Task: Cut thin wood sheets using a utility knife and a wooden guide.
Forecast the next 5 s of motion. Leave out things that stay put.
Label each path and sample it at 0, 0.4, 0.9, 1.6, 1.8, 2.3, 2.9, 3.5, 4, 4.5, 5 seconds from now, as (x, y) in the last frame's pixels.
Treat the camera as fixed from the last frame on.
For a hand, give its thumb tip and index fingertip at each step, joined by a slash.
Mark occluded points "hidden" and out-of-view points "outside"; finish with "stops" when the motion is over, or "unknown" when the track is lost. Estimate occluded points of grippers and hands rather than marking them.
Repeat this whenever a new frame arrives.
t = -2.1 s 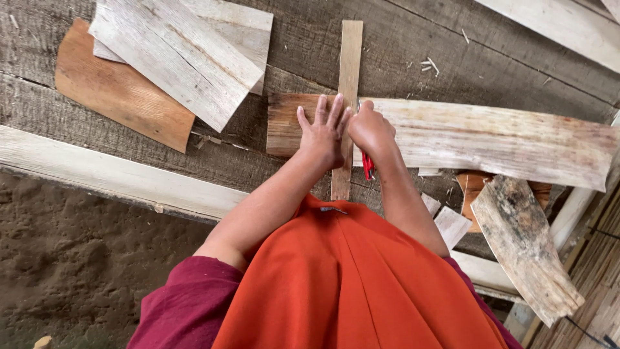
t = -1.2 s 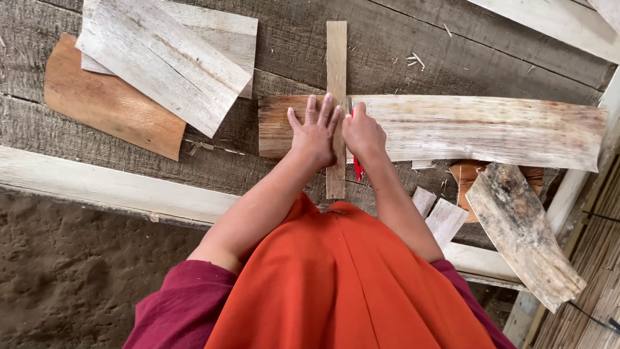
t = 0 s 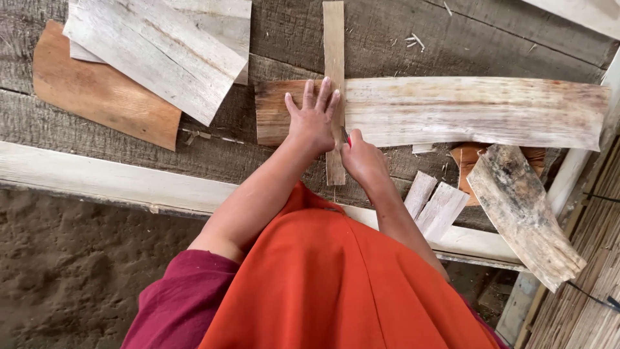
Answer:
red utility knife: (349, 145) (345, 136) (387, 132) (364, 129) (359, 120) (350, 114) (348, 114) (353, 110) (388, 112) (390, 106) (365, 85)
narrow wooden guide strip: (335, 93) (336, 104) (380, 92) (388, 109) (387, 108) (385, 114) (385, 111) (382, 113) (379, 114) (376, 112) (381, 116)
long pale wood sheet: (446, 111) (446, 111) (446, 111) (444, 134) (444, 133) (443, 131) (460, 127) (466, 132) (466, 129) (453, 123) (419, 127)
short brown-stained wood sheet piece: (289, 113) (289, 113) (289, 113) (290, 145) (289, 145) (289, 154) (291, 160) (275, 150) (351, 52) stops
left hand: (330, 139)/(336, 96) (323, 130)/(330, 92) (316, 127)/(323, 91) (324, 126)/(323, 111) (326, 129)/(328, 112) (324, 127)/(328, 118) (330, 124)/(328, 126) (317, 121)/(318, 122) (336, 153)/(323, 164) (326, 149)/(324, 137) (283, 132)/(285, 122)
right hand: (341, 146)/(348, 145) (323, 148)/(347, 138) (375, 139)/(387, 131) (351, 139)/(366, 123) (351, 129)/(359, 111) (343, 125)/(351, 116) (341, 125)/(348, 113) (339, 123)/(344, 106) (376, 116)/(392, 106) (375, 120)/(394, 108) (343, 95)/(365, 85)

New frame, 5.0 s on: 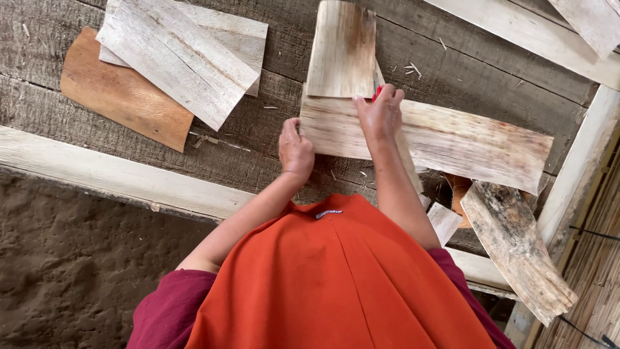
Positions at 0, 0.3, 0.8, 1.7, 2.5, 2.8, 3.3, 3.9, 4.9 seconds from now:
red utility knife: (378, 94) (360, 89) (361, 102) (398, 108) (387, 108) (379, 112) (390, 123) (361, 135) (370, 134)
narrow wooden guide strip: (392, 121) (384, 121) (384, 121) (378, 82) (380, 90) (372, 98) (386, 99) (356, 118) (368, 119)
long pale wood sheet: (426, 135) (413, 128) (422, 132) (417, 134) (380, 116) (388, 106) stops
short brown-stained wood sheet piece: (343, 50) (343, 50) (336, 42) (479, 54) stops
left hand: (298, 132)/(301, 123) (288, 127)/(284, 107) (307, 105)/(304, 84) (351, 130)/(347, 100) (342, 136)/(342, 102) (339, 140)/(340, 109) (342, 138)/(343, 105) (336, 144)/(339, 111) (347, 141)/(357, 110)
right hand: (356, 103)/(378, 95) (350, 99)/(363, 86) (351, 93)/(363, 90) (376, 123)/(399, 113) (369, 121)/(387, 110) (360, 123)/(379, 113) (368, 129)/(388, 118) (347, 142)/(371, 111) (359, 139)/(378, 117)

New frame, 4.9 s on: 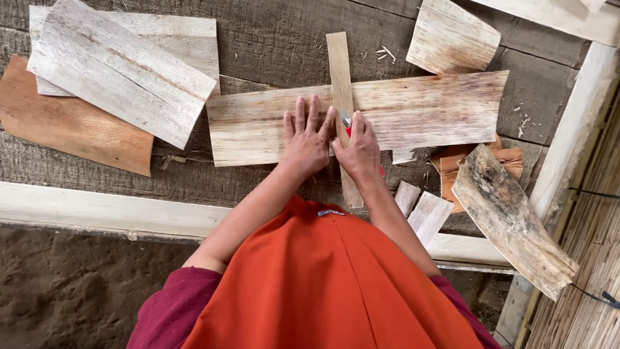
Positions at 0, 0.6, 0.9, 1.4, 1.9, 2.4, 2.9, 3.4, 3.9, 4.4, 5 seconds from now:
red utility knife: (350, 132) (349, 150) (346, 150) (347, 148) (344, 147) (365, 139) (365, 116) (356, 106) (357, 108) (382, 103) (356, 117)
narrow wooden guide strip: (344, 118) (346, 112) (343, 112) (341, 108) (338, 106) (337, 108) (338, 109) (337, 108) stops
left hand: (325, 143)/(332, 108) (330, 134)/(333, 101) (327, 126)/(335, 97) (328, 139)/(336, 98) (317, 141)/(335, 95) (335, 143)/(335, 97) stops
right hand: (339, 139)/(355, 112) (336, 156)/(356, 119) (332, 155)/(353, 118) (330, 151)/(352, 114) (325, 148)/(351, 112) (354, 140)/(358, 110) (355, 119)/(355, 93) (351, 112)/(346, 84) (349, 120)/(345, 86) (374, 101)/(373, 91) (346, 93)/(354, 93)

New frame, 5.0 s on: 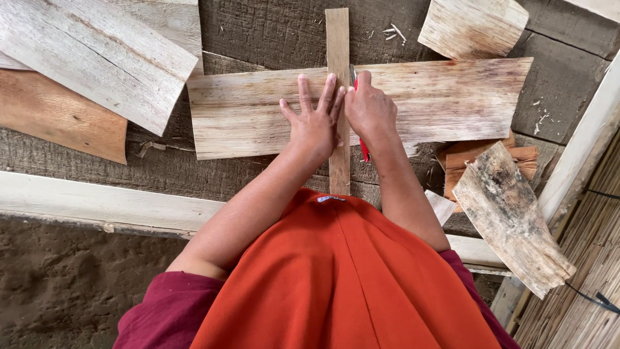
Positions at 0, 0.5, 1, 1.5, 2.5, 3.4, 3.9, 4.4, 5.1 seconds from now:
red utility knife: (359, 116) (363, 140) (364, 185) (371, 137) (369, 152) (382, 201) (362, 117) (368, 129) (368, 164)
right hand: (350, 90)/(358, 89) (350, 107)/(355, 108) (352, 157)/(358, 159) (365, 118)/(373, 117) (357, 115)/(362, 116) (362, 163)/(371, 163) (352, 92)/(362, 92) (356, 87)/(363, 89) (358, 136)/(365, 137)

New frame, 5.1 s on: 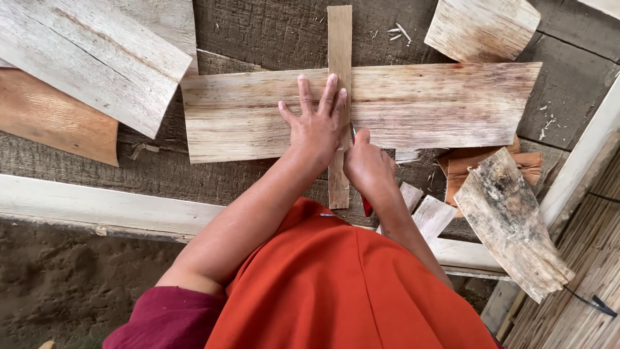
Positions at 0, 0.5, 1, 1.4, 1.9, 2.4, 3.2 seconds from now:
red utility knife: (360, 174) (361, 197) (358, 195) (369, 200) (357, 130) (355, 129) (364, 176)
right hand: (351, 146)/(358, 146) (350, 171)/(357, 170) (348, 173)/(356, 173) (354, 170)/(361, 171) (351, 101)/(357, 101) (347, 97)/(354, 98) (350, 142)/(357, 144)

